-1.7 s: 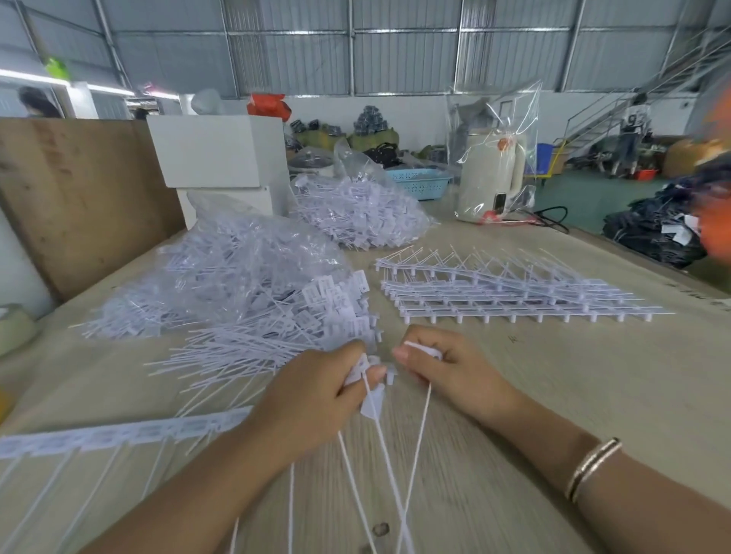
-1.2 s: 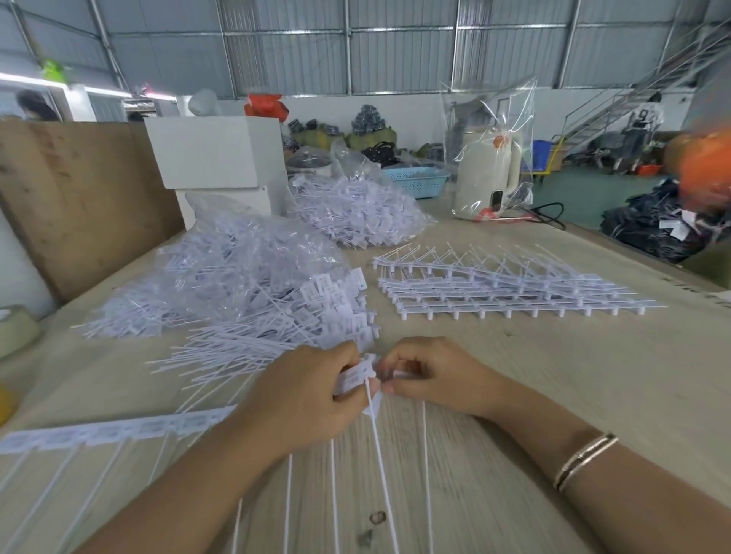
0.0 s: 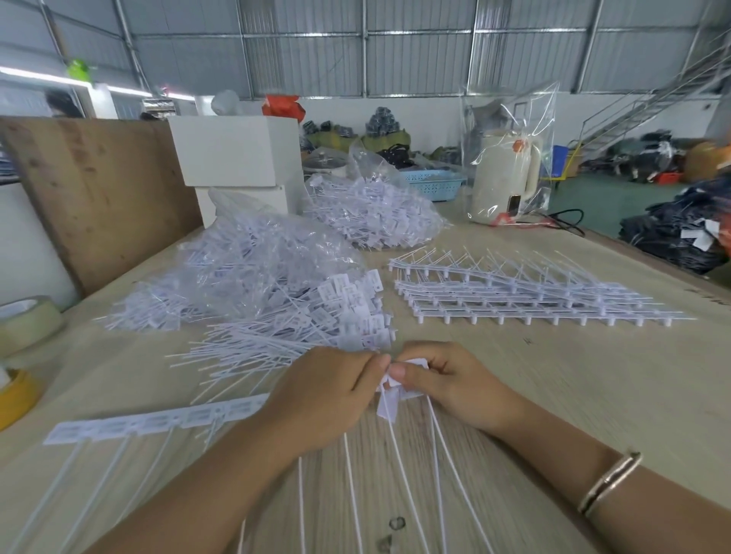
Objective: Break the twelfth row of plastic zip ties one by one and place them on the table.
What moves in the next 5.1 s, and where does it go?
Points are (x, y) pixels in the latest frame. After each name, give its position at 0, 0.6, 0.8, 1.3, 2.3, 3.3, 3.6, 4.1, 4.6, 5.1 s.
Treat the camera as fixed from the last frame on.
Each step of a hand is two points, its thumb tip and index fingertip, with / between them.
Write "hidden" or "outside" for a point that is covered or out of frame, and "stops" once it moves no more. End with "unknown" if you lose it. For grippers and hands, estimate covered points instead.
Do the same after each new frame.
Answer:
row of white plastic zip ties: (234, 420) (221, 420) (221, 419) (291, 386) (294, 396) (304, 406) (302, 406) (318, 400) (296, 405) (299, 400)
left hand: (383, 351)/(371, 391) (374, 335)/(367, 359) (354, 346)/(366, 349) (394, 334)/(397, 341) (383, 315)/(396, 354) (377, 346)/(360, 368) (385, 343)/(357, 378) (382, 329)/(370, 367) (341, 296)/(329, 340) (366, 333)/(376, 333)
right hand: (386, 365)/(383, 383) (405, 353)/(407, 364) (419, 360)/(411, 348) (410, 334)/(419, 353) (403, 334)/(389, 348) (400, 352)/(405, 371) (388, 365)/(388, 379) (400, 342)/(388, 354) (434, 318)/(423, 337) (418, 331)/(406, 319)

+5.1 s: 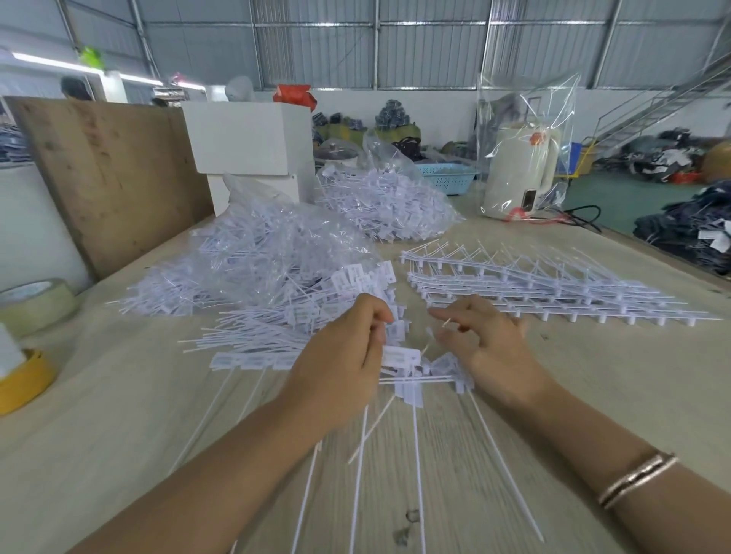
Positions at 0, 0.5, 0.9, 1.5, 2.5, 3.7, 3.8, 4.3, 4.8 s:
row of white plastic zip ties: (314, 388) (332, 395) (351, 394) (328, 389) (365, 388) (363, 397) (369, 386) (382, 381) (348, 364)
left hand: (383, 323)/(393, 322) (399, 329)/(401, 330) (403, 330)/(373, 363) (364, 291)/(376, 318) (402, 327)/(368, 363) (397, 318)/(397, 324) (391, 318)/(389, 331) (397, 328)/(383, 363) (361, 288)/(373, 322)
right hand: (434, 323)/(421, 311) (397, 355)/(400, 370) (404, 352)/(401, 364) (451, 305)/(439, 327) (404, 350)/(413, 366) (397, 346)/(398, 359) (407, 334)/(409, 347) (408, 339)/(404, 349) (459, 293)/(448, 314)

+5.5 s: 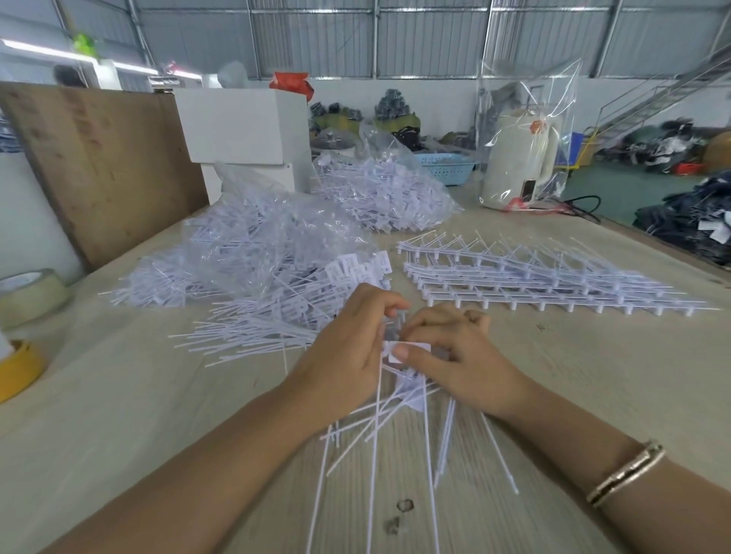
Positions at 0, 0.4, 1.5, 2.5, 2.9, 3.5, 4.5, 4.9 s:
row of white plastic zip ties: (379, 377) (384, 372) (392, 348) (374, 340) (407, 354) hidden hidden hidden
bunch of loose white zip ties: (409, 391) (409, 391) (409, 391) (409, 391) (409, 391) (413, 376) (342, 365) (352, 375)
left hand: (383, 322)/(405, 304) (398, 327)/(379, 347) (386, 340)/(398, 307) (373, 292)/(347, 331) (440, 305)/(410, 300) (465, 406)/(384, 398) (310, 303)/(323, 281) (310, 383)/(369, 302)
right hand: (383, 345)/(390, 362) (392, 346)/(390, 354) (397, 330)/(414, 338) (436, 294)/(426, 320) (445, 300)/(436, 293) (427, 367)/(442, 414) (500, 272)/(461, 306) (497, 273)/(458, 313)

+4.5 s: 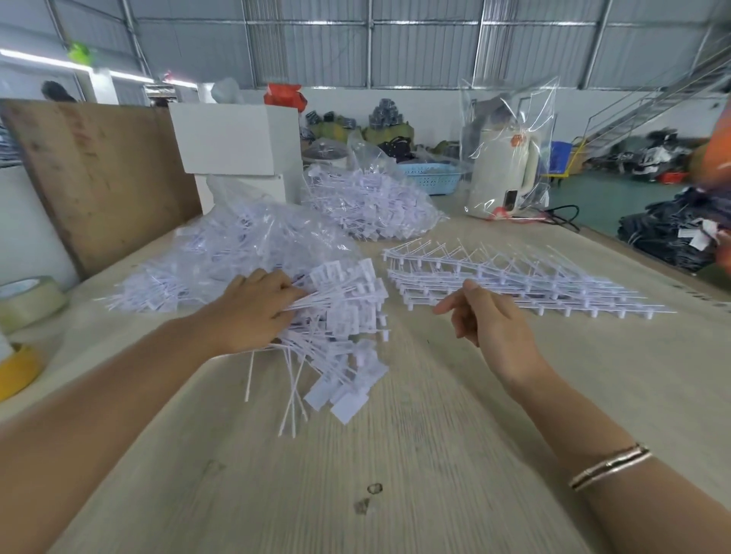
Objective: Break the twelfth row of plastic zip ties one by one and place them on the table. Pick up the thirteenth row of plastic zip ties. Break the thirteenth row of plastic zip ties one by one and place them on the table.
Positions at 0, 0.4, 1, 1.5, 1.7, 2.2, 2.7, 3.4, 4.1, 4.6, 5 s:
row of white plastic zip ties: (539, 307) (539, 307) (539, 307) (539, 307) (539, 307) (538, 304) (549, 318) (525, 408) (335, 424) (215, 417) (188, 413)
bunch of loose white zip ties: (326, 366) (332, 373) (348, 333) (330, 331) (321, 326) (321, 326) (321, 326) (321, 326) hidden hidden hidden
left hand: (296, 308)/(309, 287) (293, 382)/(347, 306) (355, 331)/(381, 279) (396, 348)/(427, 314) (428, 363)/(444, 343) (458, 319)/(474, 312) (438, 310)/(454, 308) (402, 327)/(420, 343) (401, 335)/(417, 343) (387, 349)/(383, 351) (362, 325)/(359, 332)
right hand: (467, 279)/(431, 310) (464, 279)/(430, 316) (375, 373)/(363, 334) (445, 310)/(428, 314) (455, 319)/(445, 311) (457, 302)/(456, 295) (477, 284)/(467, 302) (466, 299)/(462, 313) (385, 308)/(404, 336) (381, 339)/(397, 358) (380, 321)/(374, 328)

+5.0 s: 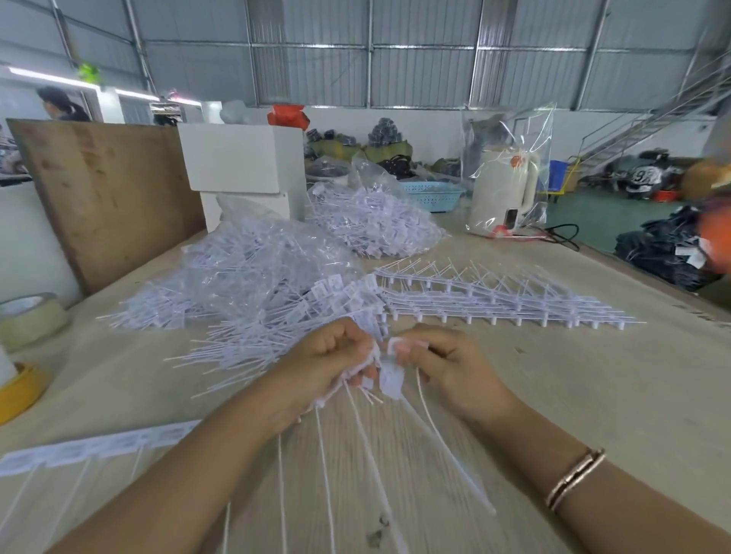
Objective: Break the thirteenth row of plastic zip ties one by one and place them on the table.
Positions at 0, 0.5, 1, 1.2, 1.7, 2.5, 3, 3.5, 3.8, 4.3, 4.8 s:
row of white plastic zip ties: (200, 440) (201, 442) (256, 421) (253, 427) (259, 430) (247, 430) (259, 430) (278, 430) (283, 425) (258, 424) (283, 413)
left hand: (372, 347)/(369, 354) (376, 375)/(391, 369) (400, 347)/(401, 334) (396, 351)/(384, 374) (386, 338)/(387, 370) (363, 378)/(390, 360) (379, 365)/(346, 389) (381, 349)/(369, 381) (377, 340)/(376, 373) (382, 356)/(383, 349) (382, 349)/(370, 368)
right hand: (390, 343)/(384, 351) (424, 367)/(411, 363) (408, 324)/(407, 353) (400, 345)/(415, 377) (395, 346)/(387, 353) (405, 342)/(392, 342) (381, 375)/(398, 378) (384, 361)/(380, 378) (389, 350)/(380, 368) (398, 363)/(393, 354) (385, 361)/(382, 374)

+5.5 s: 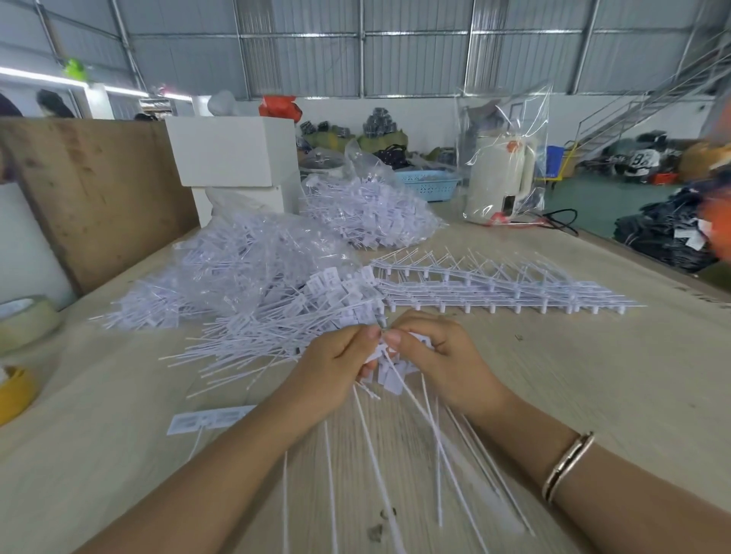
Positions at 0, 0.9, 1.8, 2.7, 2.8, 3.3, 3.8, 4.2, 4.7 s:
row of white plastic zip ties: (297, 411) (266, 415) (305, 413) (321, 396) (322, 390) (342, 406) (326, 388) (320, 400) (353, 392)
left hand: (376, 323)/(389, 353) (378, 341)/(358, 365) (377, 333)/(365, 378) (397, 302)/(392, 356) (387, 295)/(381, 346) (389, 350)/(368, 382) (363, 309)/(378, 348) (374, 336)/(366, 340) (367, 337)/(375, 341)
right hand: (384, 330)/(382, 351) (401, 351)/(406, 347) (374, 352)/(374, 358) (375, 340)/(383, 370) (389, 336)/(395, 361) (379, 354)/(386, 366) (399, 312)/(393, 327) (414, 333)/(405, 326) (369, 351)/(376, 361)

